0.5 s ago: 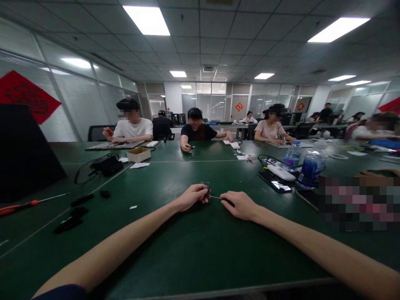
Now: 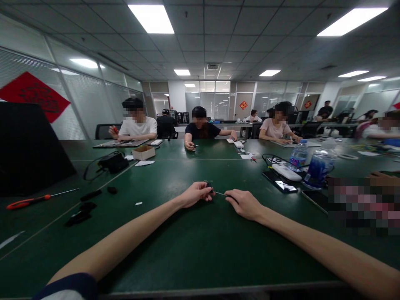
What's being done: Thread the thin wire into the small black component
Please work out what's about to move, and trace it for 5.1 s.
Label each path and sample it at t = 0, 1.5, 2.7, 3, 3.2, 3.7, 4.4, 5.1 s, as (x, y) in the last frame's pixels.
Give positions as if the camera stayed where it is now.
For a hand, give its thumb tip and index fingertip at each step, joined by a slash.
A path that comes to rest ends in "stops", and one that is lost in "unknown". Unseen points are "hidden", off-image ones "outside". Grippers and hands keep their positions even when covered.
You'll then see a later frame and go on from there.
thin metal wire tool with black handle: (224, 195) (225, 197) (224, 194) (224, 194) (228, 187) (224, 194) (224, 196) (233, 181)
right hand: (229, 200)/(225, 196) (229, 200)/(227, 199) (228, 198)/(225, 195) (229, 196)/(226, 193) (231, 192)/(228, 190) (229, 198)/(225, 195) (228, 200)/(225, 198) (234, 186)/(232, 187)

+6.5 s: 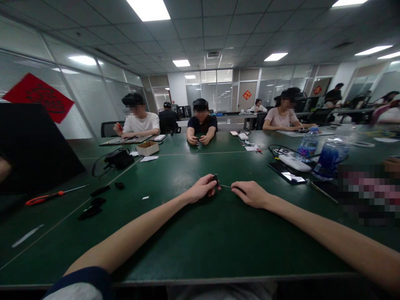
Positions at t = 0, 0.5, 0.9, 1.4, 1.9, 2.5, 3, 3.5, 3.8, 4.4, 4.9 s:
thin metal wire tool with black handle: (231, 187) (239, 172) (231, 189) stops
left hand: (217, 181)/(219, 182) (222, 189)/(223, 190) (218, 183)/(219, 184) (217, 183)/(219, 183) (217, 182)/(219, 182) (217, 183)/(219, 183) stops
right hand: (235, 191)/(231, 189) (242, 176)/(239, 177) (235, 193)/(231, 190) stops

